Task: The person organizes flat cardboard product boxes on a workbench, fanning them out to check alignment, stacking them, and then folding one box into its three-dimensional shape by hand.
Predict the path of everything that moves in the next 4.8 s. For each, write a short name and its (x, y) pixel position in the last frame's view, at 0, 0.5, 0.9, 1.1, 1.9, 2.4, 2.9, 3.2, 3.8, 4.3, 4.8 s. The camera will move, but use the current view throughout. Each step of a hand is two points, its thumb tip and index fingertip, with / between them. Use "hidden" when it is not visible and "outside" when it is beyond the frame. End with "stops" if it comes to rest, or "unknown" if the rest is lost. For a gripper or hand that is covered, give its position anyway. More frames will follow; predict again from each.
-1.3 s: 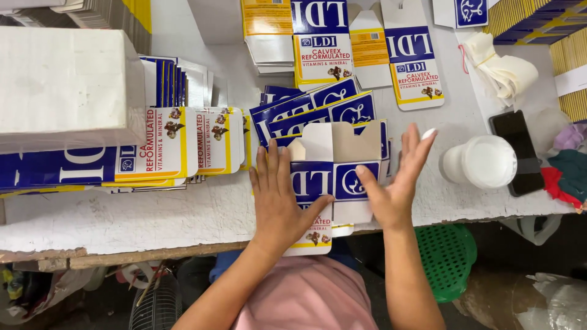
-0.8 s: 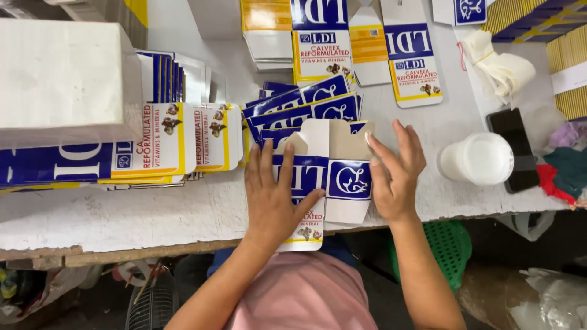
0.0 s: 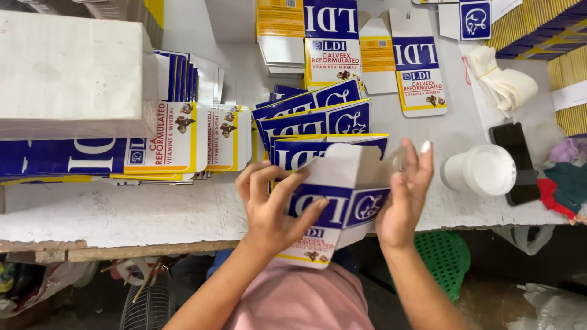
blue, white and yellow LDI carton: (332, 204) (317, 197) (316, 194) (315, 193) (297, 217) (297, 217) hidden hidden hidden hidden hidden
blue, white and yellow LDI carton: (405, 62) (405, 62) (405, 62) (405, 62) (359, 159) (364, 218) (323, 193) (320, 215) (335, 195) (346, 188) (354, 184)
blue, white and yellow LDI carton: (310, 101) (310, 101) (310, 101) (309, 117) (322, 46) stops
left hand: (322, 196)/(304, 171) (321, 188)/(300, 157) (325, 200)/(345, 183) (327, 200)/(348, 180) (319, 185)/(325, 157) (320, 190)/(308, 141) (284, 171)/(287, 142) (286, 178)/(299, 178) (304, 184)/(289, 144) (336, 202)/(300, 149) (337, 201)/(306, 152)
right hand: (389, 178)/(423, 145) (350, 156)/(376, 130) (317, 115)/(328, 72) (313, 113)/(325, 68) (383, 197)/(448, 130) (413, 234)/(406, 139) (361, 178)/(430, 146) (391, 195)/(393, 138) (367, 186)/(418, 133) (462, 185)/(507, 163) (465, 195)/(495, 180)

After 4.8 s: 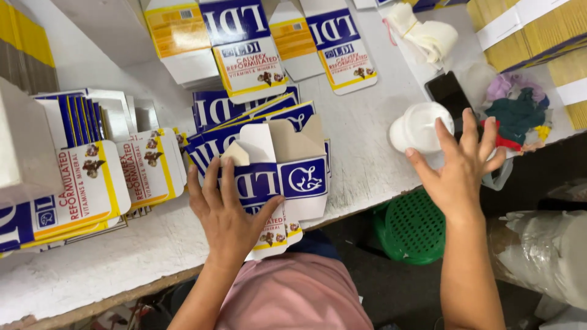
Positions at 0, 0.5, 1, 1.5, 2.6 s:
blue, white and yellow LDI carton: (273, 186) (266, 189) (243, 196) (256, 212) (242, 204)
left hand: (281, 200)/(227, 163) (280, 199)/(230, 163) (277, 198)/(226, 166) (251, 200)/(230, 180) (278, 195)/(282, 167)
right hand: (406, 155)/(430, 132) (327, 153)/(321, 131) (256, 179)/(240, 158) (334, 161)/(355, 123) (342, 75)/(390, 30)

